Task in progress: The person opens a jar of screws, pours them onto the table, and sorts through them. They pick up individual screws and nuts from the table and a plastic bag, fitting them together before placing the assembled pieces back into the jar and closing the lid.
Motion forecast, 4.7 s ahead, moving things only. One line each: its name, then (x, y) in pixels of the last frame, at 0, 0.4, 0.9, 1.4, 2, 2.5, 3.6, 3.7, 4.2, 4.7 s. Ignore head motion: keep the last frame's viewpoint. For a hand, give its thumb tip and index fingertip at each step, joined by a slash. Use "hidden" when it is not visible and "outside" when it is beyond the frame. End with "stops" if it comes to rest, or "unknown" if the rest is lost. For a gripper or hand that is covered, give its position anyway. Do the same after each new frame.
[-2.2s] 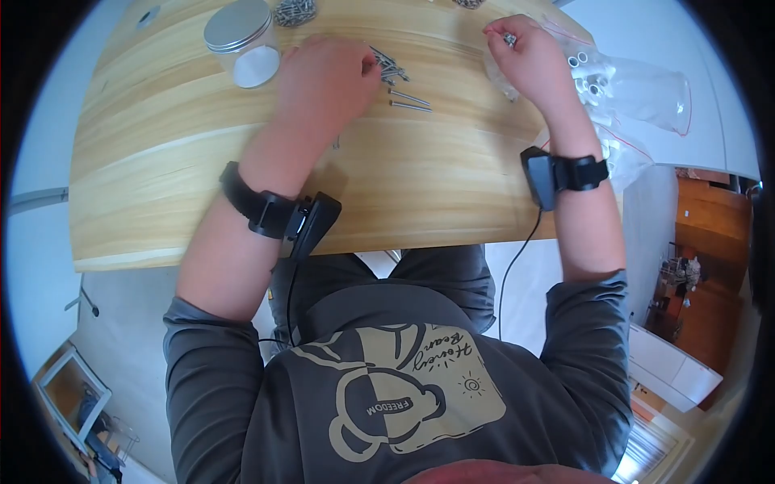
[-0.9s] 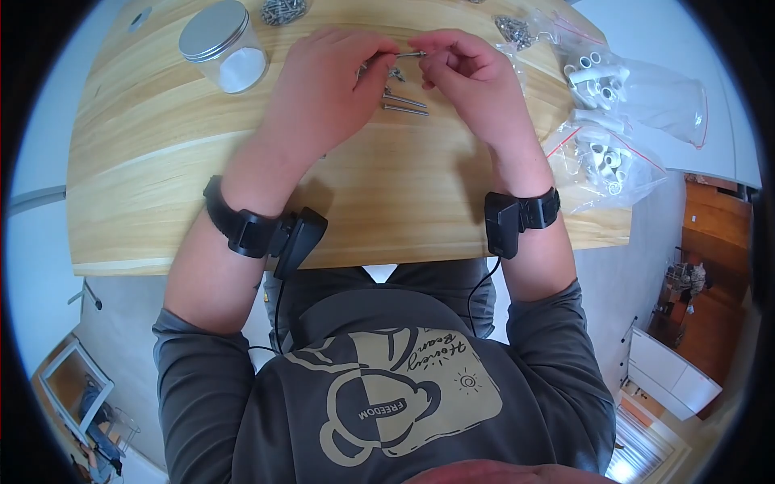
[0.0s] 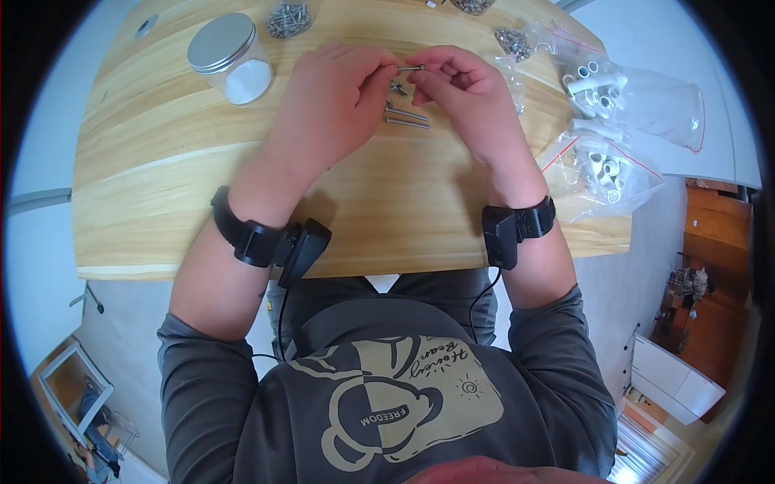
small clear zip bag: (512, 85) (512, 85) (512, 85) (512, 85) (512, 85) (512, 85) (488, 35) (485, 40) (500, 35) (440, 63)
left hand: (387, 70)/(387, 65) (385, 74)/(389, 70) (383, 71)/(387, 68) (382, 70)/(382, 67) (385, 72)/(385, 70) (383, 64)/(382, 64) (382, 107)/(383, 106) (376, 106)/(378, 105) (392, 91)/(394, 89) (366, 141)/(358, 125)
right hand: (414, 72)/(403, 62) (414, 70)/(401, 64) (414, 70)/(401, 64) (417, 71)/(404, 61) (419, 68)/(414, 60) (416, 65)/(407, 56) (509, 19)/(507, 20) (505, 32)/(503, 33) (512, 30)/(512, 25) (472, 43)/(484, 46)

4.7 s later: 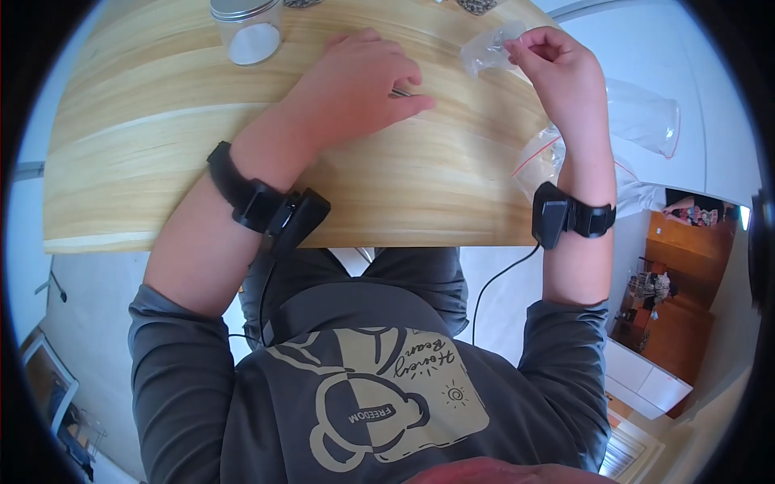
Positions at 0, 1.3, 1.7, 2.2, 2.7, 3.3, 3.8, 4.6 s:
small clear zip bag: (489, 51) (530, 82) (546, 93) (567, 107) stops
long steel screw: hidden (427, 70) (425, 62) (427, 47) (452, 53) (456, 55) (448, 52) (446, 50)
left hand: (410, 102)/(403, 89) (416, 76)/(411, 68) (415, 68)/(410, 62) (430, 48)/(434, 44) (440, 43)/(433, 54) stops
right hand: (508, 42)/(514, 46) (546, 57)/(548, 71) (512, 51)/(516, 63) (445, 69)/(436, 65) (465, 67)/(458, 57) (468, 65)/(460, 56) (460, 67)/(450, 62) (460, 63)/(450, 55)

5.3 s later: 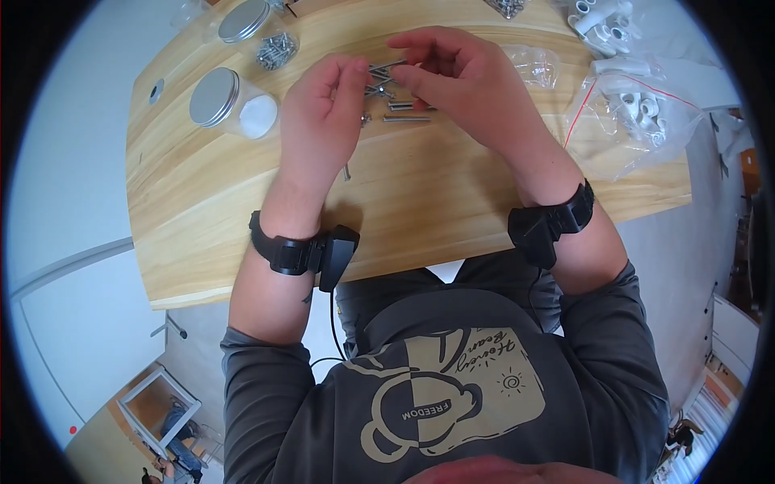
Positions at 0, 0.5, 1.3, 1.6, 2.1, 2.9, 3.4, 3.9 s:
small clear zip bag: (533, 67) (533, 67) (533, 67) (533, 67) (514, 60) (425, 44) (453, 30) (423, 15)
left hand: (361, 65)/(370, 74) (363, 65)/(370, 70) (361, 65)/(361, 87) (396, 105)/(383, 102) (392, 129)/(387, 122) (374, 96)/(382, 79) (360, 90)/(360, 79) (370, 83)/(369, 69)
right hand: (400, 64)/(391, 56) (407, 65)/(397, 58) (435, 39)/(426, 23) (544, 14)/(541, 9) (554, 65)/(552, 57) (441, 33)/(431, 34) (464, 4)/(454, 1) (380, 77)/(385, 71)

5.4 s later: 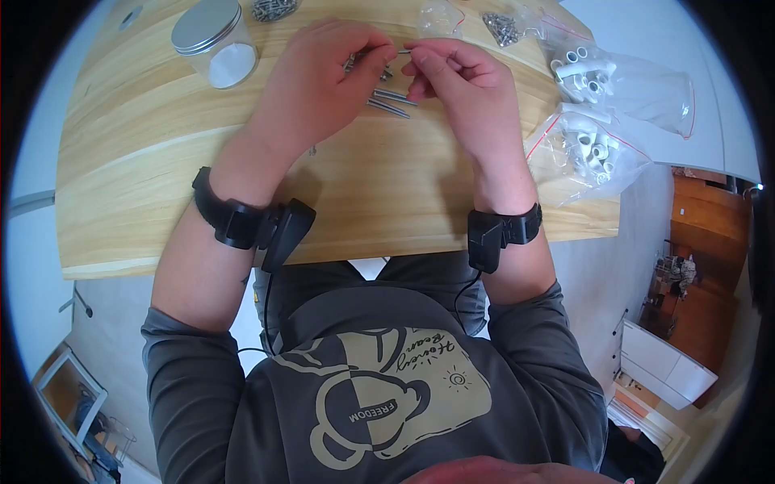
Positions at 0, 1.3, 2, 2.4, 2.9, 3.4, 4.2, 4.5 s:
small clear zip bag: (441, 21) (441, 21) (441, 21) (438, 47) (439, 44) (435, 27) stops
long steel screw: (404, 51) (381, 65) (395, 76) (360, 111) (325, 150) stops
left hand: (382, 52)/(382, 45) (366, 48)/(347, 87) (376, 61)/(353, 82) (375, 105)/(360, 98) (357, 74)/(350, 61) (352, 82)/(349, 75) (354, 68)/(349, 57) (360, 57)/(359, 46)
right hand: (412, 59)/(403, 48) (402, 64)/(397, 52) (474, 21)/(472, 7) (441, 17)/(441, 11) (438, 17)/(443, 12) (386, 177)/(373, 137) (397, 105)/(386, 95) (403, 102)/(391, 91)

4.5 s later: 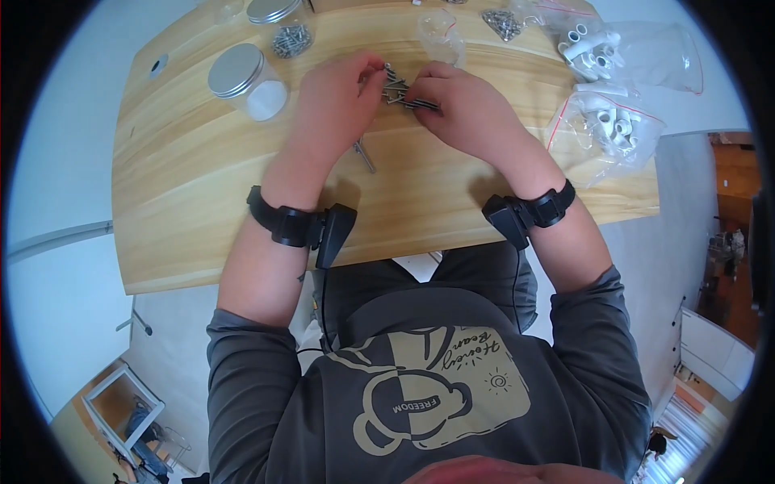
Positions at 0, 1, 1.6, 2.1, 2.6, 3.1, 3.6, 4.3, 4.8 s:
left hand: (381, 75)/(378, 64) (390, 73)/(388, 70) (387, 69)/(387, 72) (383, 69)/(383, 73) (378, 71)/(381, 76) (379, 71)/(381, 78) (376, 69)/(378, 82) (376, 66)/(379, 80) (379, 68)/(384, 72)
right hand: (425, 107)/(414, 99) (414, 68)/(406, 63) (411, 67)/(400, 61) (415, 63)/(403, 63) (409, 67)/(401, 68) (413, 67)/(403, 66) (413, 70)/(404, 65) (416, 66)/(408, 62) (420, 64)/(411, 63)

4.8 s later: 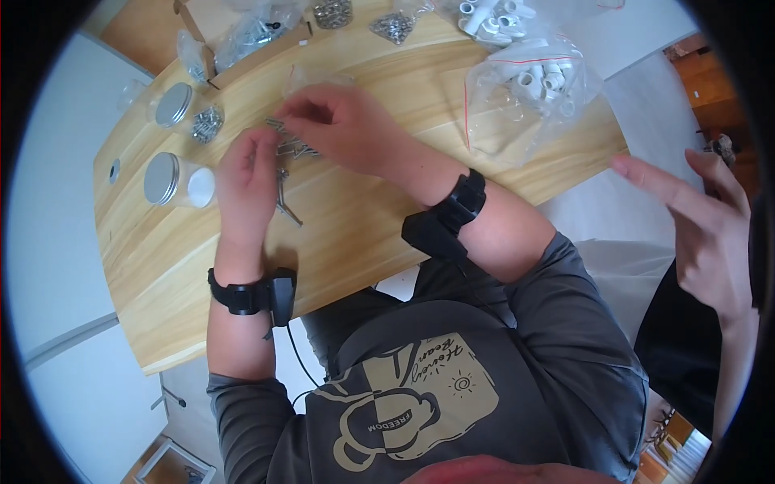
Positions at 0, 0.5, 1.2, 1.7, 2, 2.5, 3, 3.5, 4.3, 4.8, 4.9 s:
small clear zip bag: (315, 77) (315, 77) (315, 77) (340, 93) (333, 80) (328, 76) (317, 83) (305, 73) (308, 65) stops
long steel screw: (276, 125) (276, 126) (319, 165) (316, 163) hidden hidden hidden hidden hidden hidden hidden
left hand: (267, 135)/(276, 134) (268, 136)/(275, 138) (307, 169)/(302, 162) (308, 170)/(303, 161) (263, 141)/(260, 132) (278, 149)/(265, 141) (278, 149)/(264, 151) (271, 147)/(264, 154) (254, 136)/(251, 142) (263, 133)/(272, 144) (264, 137)/(274, 156)
right hand: (288, 122)/(286, 121) (290, 122)/(284, 118) (299, 76)/(295, 67) (298, 78)/(295, 79) (307, 66)/(309, 61) (333, 73)/(328, 68) (324, 79)/(315, 72) (323, 76)/(318, 75) (314, 98)/(305, 95) (293, 128)/(299, 127) (288, 125)/(290, 122)

